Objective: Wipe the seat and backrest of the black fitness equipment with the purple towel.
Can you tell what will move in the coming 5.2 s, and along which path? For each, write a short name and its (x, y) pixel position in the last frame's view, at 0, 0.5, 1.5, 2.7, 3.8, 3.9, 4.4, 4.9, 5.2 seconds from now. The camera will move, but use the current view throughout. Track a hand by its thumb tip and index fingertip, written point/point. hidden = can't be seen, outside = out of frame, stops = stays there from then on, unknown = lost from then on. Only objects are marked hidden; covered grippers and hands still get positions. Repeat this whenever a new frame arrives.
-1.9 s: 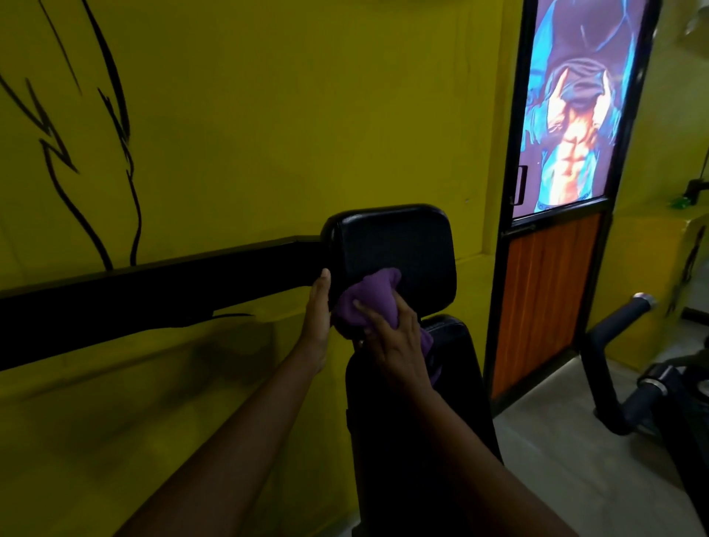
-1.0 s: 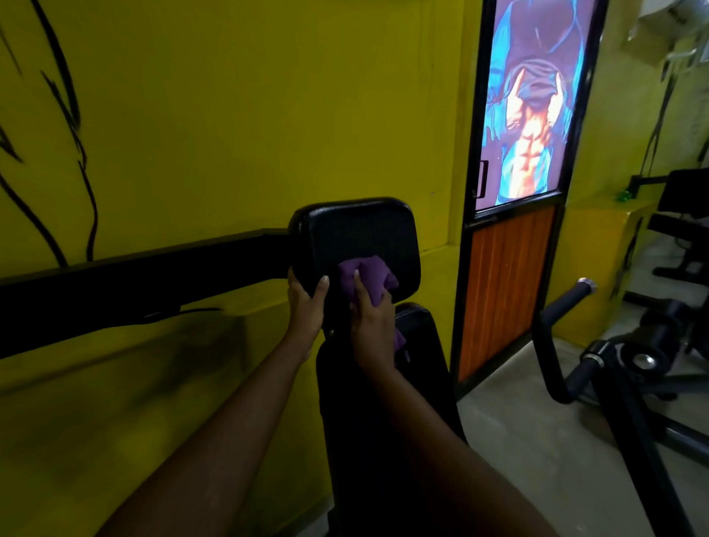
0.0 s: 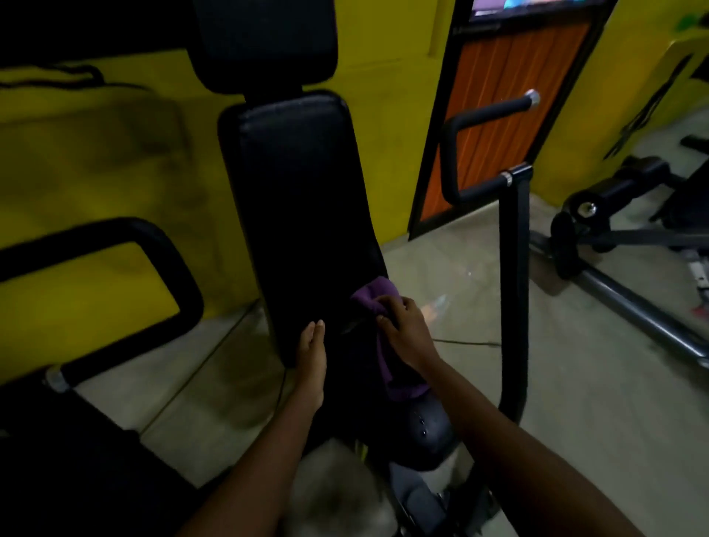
purple towel: (385, 327) (390, 403) (335, 359) (415, 383) (426, 351) (416, 342) (424, 346) (447, 377) (452, 391)
left hand: (321, 324)/(317, 321) (328, 401)/(317, 405) (323, 392)/(319, 399) (353, 403)/(336, 411) (406, 375)/(389, 359) (406, 375)/(389, 358) (405, 375)/(389, 358) (411, 375)/(392, 360) (422, 402)/(405, 382)
right hand: (380, 318)/(377, 299) (367, 412)/(360, 399) (320, 362)/(315, 358) (392, 385)/(396, 375) (414, 343)/(416, 329) (402, 331)/(401, 319) (414, 334)/(413, 323) (442, 367)/(450, 360) (444, 374)/(453, 364)

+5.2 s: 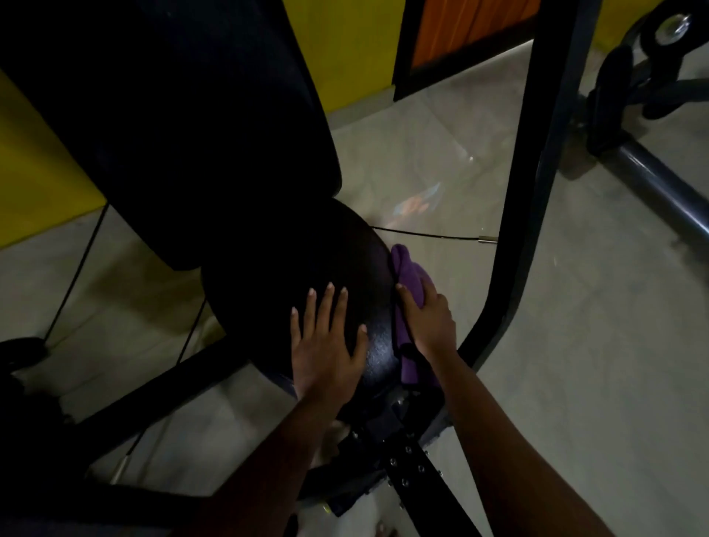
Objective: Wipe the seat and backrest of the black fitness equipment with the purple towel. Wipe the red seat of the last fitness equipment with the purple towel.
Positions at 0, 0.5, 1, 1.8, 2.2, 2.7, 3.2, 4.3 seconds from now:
purple towel: (411, 308) (391, 355) (293, 331) (226, 286) (220, 254) (291, 246) (283, 349) hidden
left hand: (358, 327)/(339, 294) (312, 341)/(283, 314) (236, 378)/(259, 374) (202, 334)/(234, 336) (208, 296)/(221, 315) (214, 294)/(224, 316) (189, 311)/(215, 319) unknown
right hand: (401, 284)/(419, 267) (355, 383)/(367, 337) (278, 372)/(258, 350) (200, 335)/(208, 313) (185, 269)/(198, 255) (261, 264)/(267, 242) (265, 343)/(255, 313) unknown

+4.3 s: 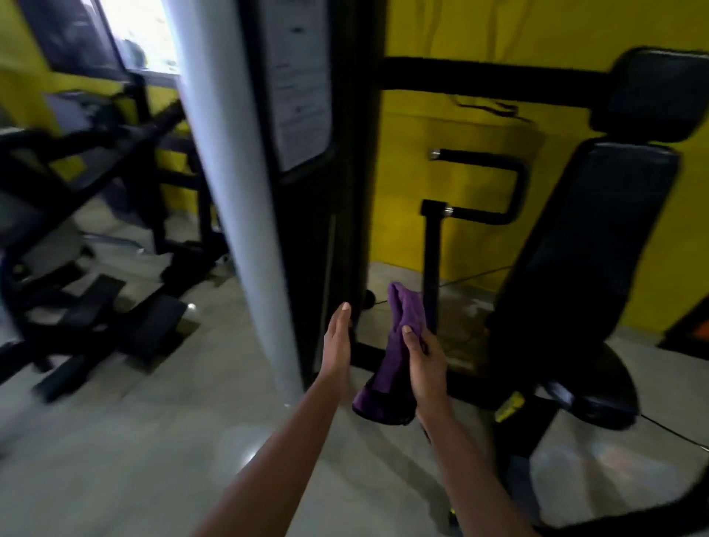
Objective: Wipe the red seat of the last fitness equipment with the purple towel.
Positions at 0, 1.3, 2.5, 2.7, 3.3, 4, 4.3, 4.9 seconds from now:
purple towel: (398, 352) outside outside outside outside outside outside outside
left hand: (334, 309)/(334, 305) outside outside outside outside outside outside outside
right hand: (392, 330)/(392, 322) outside outside outside outside outside outside outside

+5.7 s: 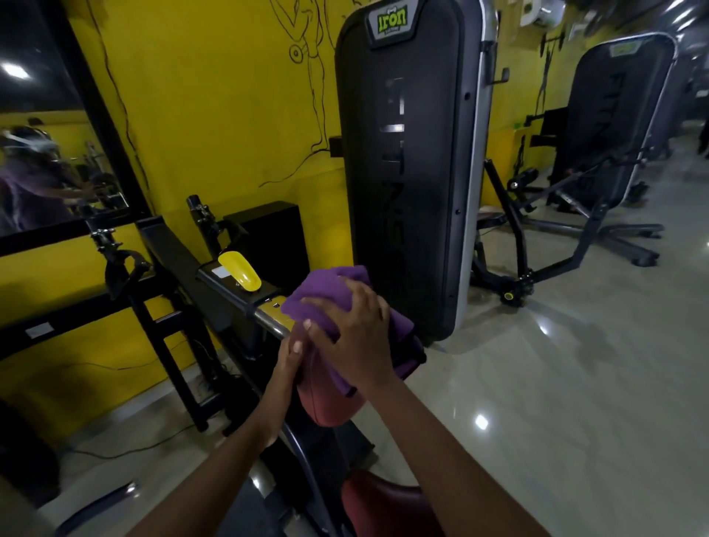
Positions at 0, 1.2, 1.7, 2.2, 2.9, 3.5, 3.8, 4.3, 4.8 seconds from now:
purple towel: (346, 316) hidden hidden (274, 424) (304, 386) (302, 392) (312, 410) (281, 389) (299, 469)

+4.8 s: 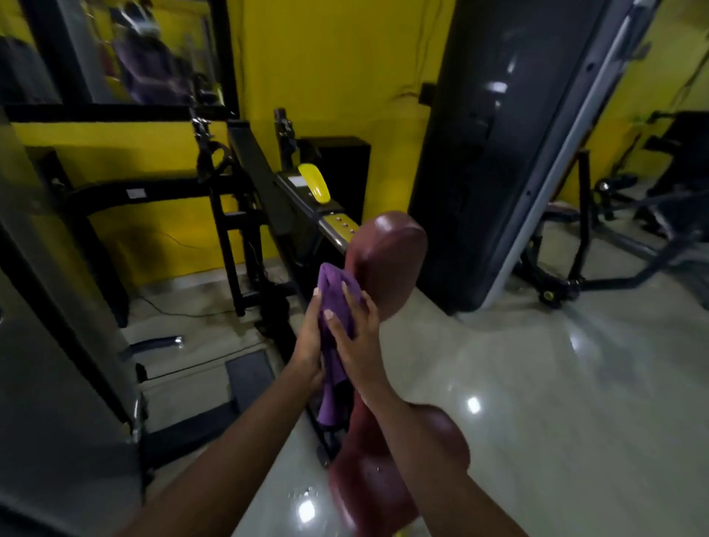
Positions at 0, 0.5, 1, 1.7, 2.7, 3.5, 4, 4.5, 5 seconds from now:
purple towel: (336, 330) (370, 445) (369, 482) (387, 460) (365, 387) (412, 415) (454, 437) (440, 491) (424, 500)
left hand: (326, 293)/(354, 297) (328, 411)/(339, 416) (315, 473)/(320, 478) (327, 467)/(324, 470) (355, 429)/(348, 447) (361, 429)/(347, 444) (360, 429)/(346, 443) (361, 430)/(343, 443) (358, 438)/(344, 438)
right hand: (324, 314)/(341, 288) (367, 418)/(369, 391) (335, 495)/(333, 466) (364, 470)/(355, 448) (348, 394)/(347, 383) (381, 399)/(387, 397) (438, 409)/(449, 407) (442, 468)/(466, 482) (433, 472)/(459, 482)

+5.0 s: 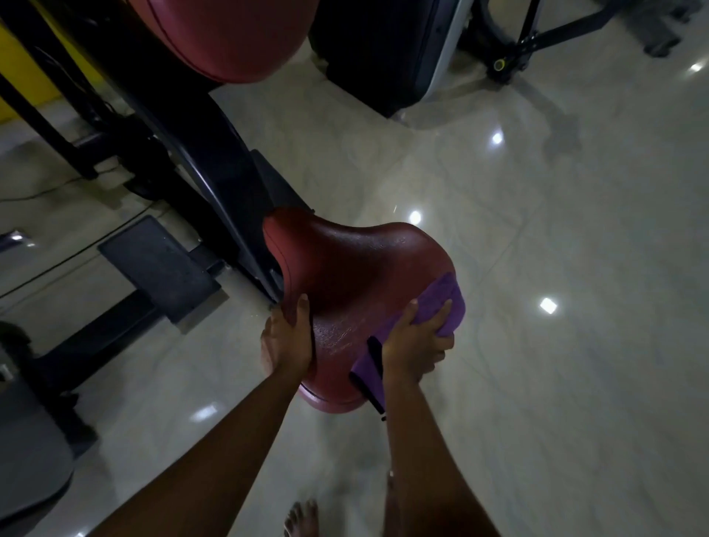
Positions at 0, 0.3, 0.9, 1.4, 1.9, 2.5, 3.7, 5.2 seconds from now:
purple towel: (408, 338) (359, 368) (305, 305) (298, 253) (340, 245) (414, 345) outside outside
left hand: (300, 295)/(283, 300) (277, 318)/(267, 314) (241, 338)/(263, 337) (261, 321)/(278, 332) (264, 317)/(282, 331) (333, 399)/(319, 384) outside outside
right hand: (414, 304)/(448, 304) (314, 369)/(340, 343) (265, 332)/(274, 315) (274, 289)/(275, 279) (313, 264)/(305, 239) (411, 336)/(388, 304) outside outside

